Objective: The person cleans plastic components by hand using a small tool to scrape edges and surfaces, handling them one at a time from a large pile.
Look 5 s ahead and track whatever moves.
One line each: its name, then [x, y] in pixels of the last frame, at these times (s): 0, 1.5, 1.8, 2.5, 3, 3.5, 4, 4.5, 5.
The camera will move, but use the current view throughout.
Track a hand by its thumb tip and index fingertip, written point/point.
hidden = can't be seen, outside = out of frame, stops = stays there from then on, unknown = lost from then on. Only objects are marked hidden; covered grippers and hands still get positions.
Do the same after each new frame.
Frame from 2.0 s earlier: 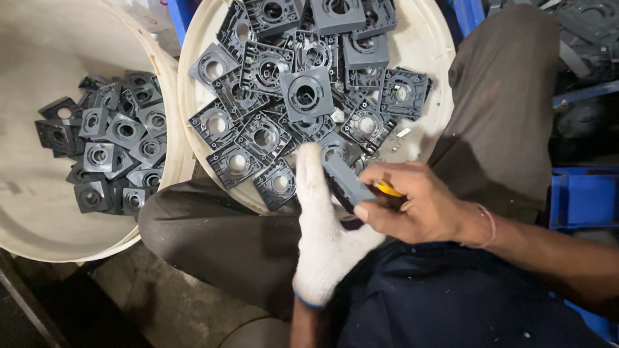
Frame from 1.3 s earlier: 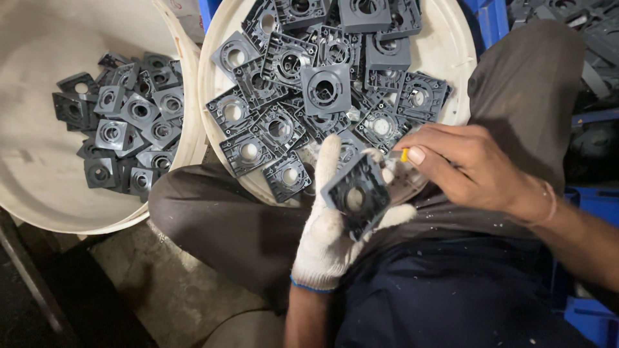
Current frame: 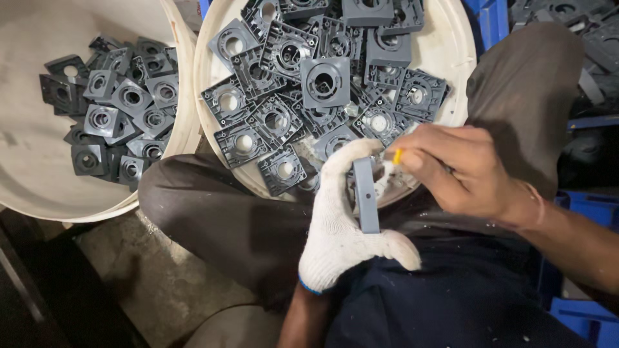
yellow utility knife: [399, 157] [384, 182] [397, 189] [382, 157] [407, 163] [409, 120] [341, 64] [383, 174] [397, 153]
gray square plastic housing: [366, 195] [360, 192] [360, 187] [345, 188] [346, 191] [182, 145] [148, 110] stops
gray square plastic housing: [325, 83] [325, 83] [325, 83] [325, 83] [325, 83] [325, 83] [320, 95] [330, 177] [353, 174]
left hand: [420, 263]/[364, 146] [408, 247]/[349, 148] [403, 237]/[349, 142] [309, 174]/[305, 147] [309, 174]/[303, 156] [160, 185]/[174, 150] [314, 168]/[296, 143] [342, 178]/[308, 128] [380, 195]/[331, 136]
right hand: [405, 155]/[394, 153] [391, 184]/[387, 177] [387, 203]/[383, 197] [379, 173]/[377, 151] [369, 225]/[390, 174] [379, 131]/[398, 130] [320, 90]/[333, 58] [365, 194]/[356, 165] [350, 218]/[372, 157]

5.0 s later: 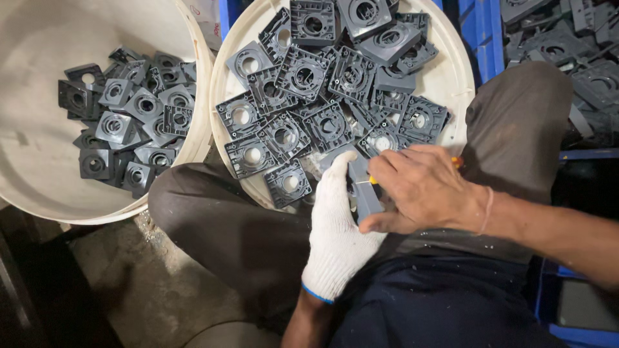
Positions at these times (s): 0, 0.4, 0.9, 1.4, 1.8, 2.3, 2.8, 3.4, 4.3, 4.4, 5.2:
yellow utility knife: [406, 172] [408, 175] [401, 178] [393, 204] [392, 177] [393, 199] [407, 210] [398, 236] [380, 158] [374, 175] [385, 161]
gray square plastic housing: [364, 189] [368, 191] [371, 191] [351, 185] [366, 190] [357, 192] [367, 188] [355, 205] [367, 194] [358, 188] [364, 204]
left hand: [389, 210]/[346, 152] [385, 205]/[349, 155] [385, 208]/[349, 157] [371, 195]/[326, 149] [382, 205]/[343, 154] [381, 204]/[337, 154] [392, 206]/[342, 150] [320, 188]/[356, 169] [416, 243]/[362, 151] [412, 235]/[350, 148] [425, 272]/[367, 151]
right hand: [360, 231]/[382, 174] [367, 223]/[387, 178] [375, 226]/[388, 177] [367, 225]/[396, 204] [366, 232]/[389, 177] [364, 220]/[391, 196] [370, 224]/[372, 173] [374, 235]/[376, 211] [384, 161]/[377, 151] [385, 178]/[377, 171] [392, 163]/[383, 152]

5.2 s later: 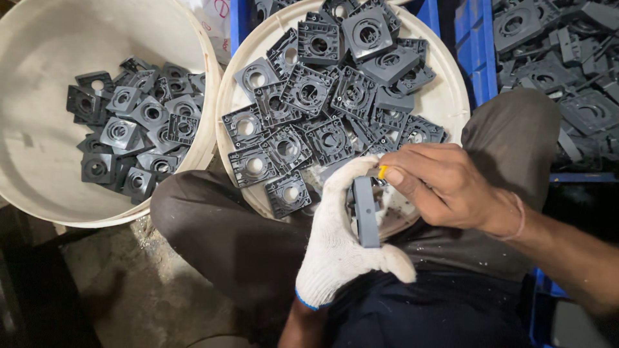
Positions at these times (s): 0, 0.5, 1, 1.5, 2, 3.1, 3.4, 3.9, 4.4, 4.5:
yellow utility knife: [384, 173] [381, 206] [381, 198] [383, 227] [383, 236] [417, 202] [392, 187] [414, 187] [397, 143] [378, 133]
gray square plastic housing: [365, 212] [363, 203] [362, 205] [355, 207] [359, 207] [369, 202] [350, 201] [355, 209] [126, 141] [165, 150]
left hand: [421, 280]/[367, 163] [414, 256]/[363, 164] [413, 255]/[351, 162] [402, 259]/[359, 171] [406, 260]/[356, 165] [348, 199]/[341, 166] [324, 189]/[327, 171] [330, 196]/[330, 175] [203, 188]/[236, 157] [257, 184]/[272, 158]
right hand: [391, 175]/[382, 165] [393, 211]/[385, 204] [390, 202]/[384, 189] [394, 227]/[385, 218] [391, 238]/[384, 227] [396, 178]/[393, 205] [400, 194]/[388, 176] [377, 237]/[398, 196] [379, 146]/[387, 143] [360, 139]/[367, 131]

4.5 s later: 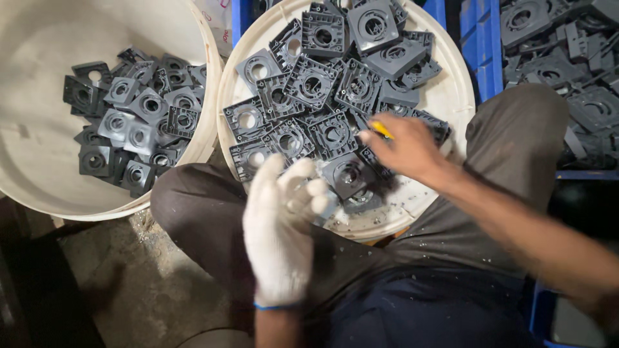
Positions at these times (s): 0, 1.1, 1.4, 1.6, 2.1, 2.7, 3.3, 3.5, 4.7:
yellow utility knife: [381, 129] [389, 180] [401, 181] [390, 182] [390, 182] [384, 197] [390, 196] [393, 205] [388, 156]
gray square plastic housing: [333, 134] [363, 197] [363, 195] [366, 194] [368, 193] [350, 187] [357, 193] stops
left hand: [260, 180]/[275, 153] [375, 209]/[345, 156] [372, 211]/[344, 160] [374, 214]/[345, 160] [378, 207]/[344, 161] [372, 202]/[325, 156] [371, 208]/[335, 155] [381, 206]/[336, 154] [403, 234]/[355, 151]
right hand: [363, 135]/[370, 126] [365, 243]/[378, 175] [364, 230]/[384, 183] [370, 229]/[386, 184] [374, 229]/[388, 184] [365, 219]/[388, 197] [360, 217]/[389, 193] [369, 233]/[394, 210] [396, 157]/[387, 155]

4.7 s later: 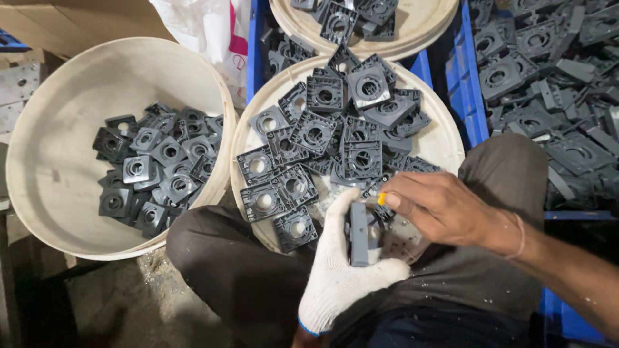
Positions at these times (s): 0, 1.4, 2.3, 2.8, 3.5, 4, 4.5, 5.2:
yellow utility knife: [383, 198] [393, 248] [410, 228] [391, 246] [411, 208] [408, 193] [383, 143] [393, 198]
gray square plastic housing: [359, 233] [358, 233] [365, 220] [334, 215] [352, 225] [226, 187] [129, 175] [129, 175]
gray square plastic housing: [362, 159] [362, 159] [362, 159] [362, 159] [362, 159] [362, 159] [360, 160] [357, 226]
left hand: [399, 270]/[354, 194] [405, 290]/[355, 195] [409, 267]/[343, 184] [318, 214]/[304, 190] [328, 219]/[326, 197] [226, 213]/[229, 187] [340, 223]/[317, 192] [396, 260]/[352, 191]
right hand: [390, 199]/[383, 197] [401, 256]/[391, 247] [385, 245]/[385, 238] [383, 262]/[384, 231] [373, 255]/[393, 211] [384, 217]/[408, 210] [367, 149]/[378, 135] [404, 198]/[390, 190]

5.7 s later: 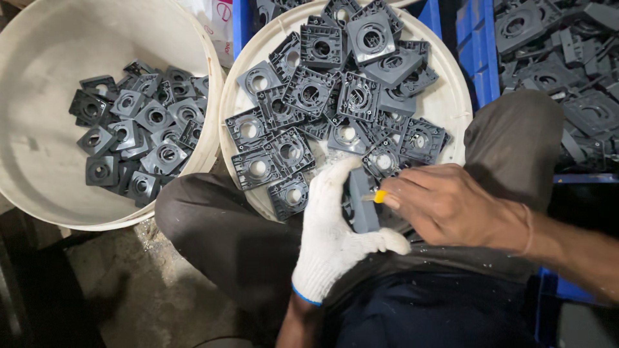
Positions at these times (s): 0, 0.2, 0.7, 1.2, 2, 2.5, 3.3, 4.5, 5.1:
yellow utility knife: [380, 196] [382, 222] [388, 173] [385, 226] [393, 209] [394, 214] [386, 217] [383, 175] [404, 182]
gray square plastic housing: [362, 200] [358, 194] [373, 206] [358, 200] [364, 201] [366, 205] [358, 205] [361, 197] [366, 201]
left hand: [408, 246]/[354, 161] [407, 241]/[347, 154] [421, 257]/[368, 158] [410, 248]/[345, 157] [414, 255]/[347, 158] [413, 262]/[356, 164] [390, 237]/[361, 171] [392, 217]/[342, 152] [388, 216]/[345, 156]
right hand: [393, 204]/[386, 187] [405, 223]/[390, 206] [397, 175]/[391, 164] [398, 231]/[390, 210] [403, 221]/[390, 210] [403, 219]/[391, 210] [378, 268]/[375, 206] [385, 187]/[377, 165] [364, 235]/[390, 187]

